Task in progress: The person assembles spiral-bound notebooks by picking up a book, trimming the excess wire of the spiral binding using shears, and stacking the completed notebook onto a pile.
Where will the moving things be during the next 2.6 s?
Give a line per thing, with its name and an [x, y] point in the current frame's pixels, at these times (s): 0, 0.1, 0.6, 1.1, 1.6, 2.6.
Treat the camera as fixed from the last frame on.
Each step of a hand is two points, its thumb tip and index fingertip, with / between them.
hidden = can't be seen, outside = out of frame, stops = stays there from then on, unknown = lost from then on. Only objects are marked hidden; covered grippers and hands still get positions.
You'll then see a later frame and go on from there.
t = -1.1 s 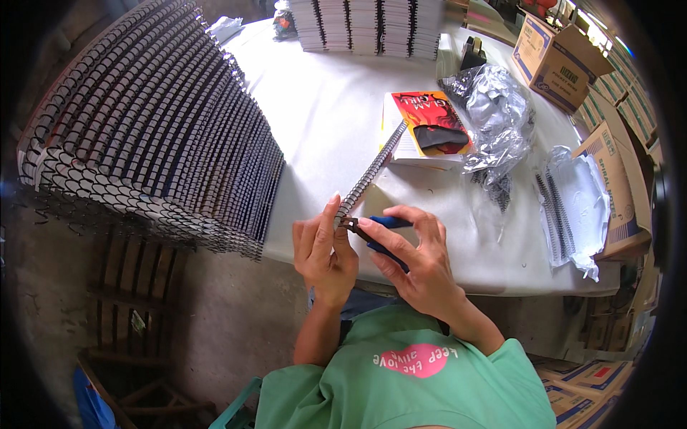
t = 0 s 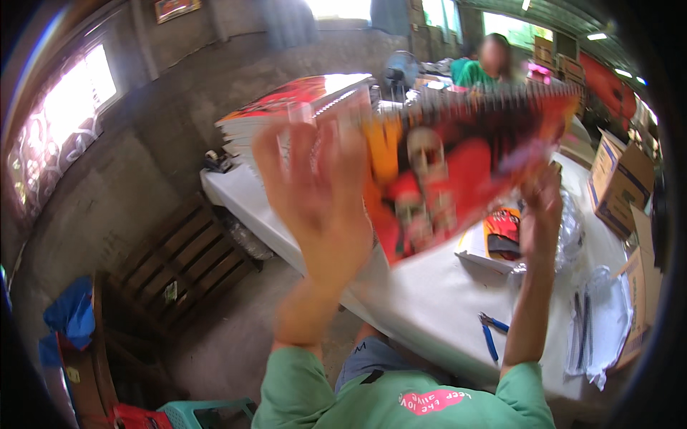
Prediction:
red and yellow spiral-bound notebook: [456, 169] [425, 76] [327, 30] [300, 91] [288, 93] hidden
flat black weight: [503, 247] [503, 247] [503, 247] [503, 247] [498, 247] [488, 246]
unbound book with red and yellow cover: [502, 232] [502, 232] [502, 232] [502, 232] [494, 235] [484, 239]
left hand: [359, 129]/[308, 101] outside [152, 73]/[163, 66] [214, 106]/[221, 100] [173, 150]/[179, 133] [471, 245]/[460, 227]
right hand: [529, 187]/[545, 155] [533, 76]/[589, 36] [348, 22]/[349, 16] [337, 49]/[345, 34] [377, 80]/[372, 64] [496, 235]/[499, 242]

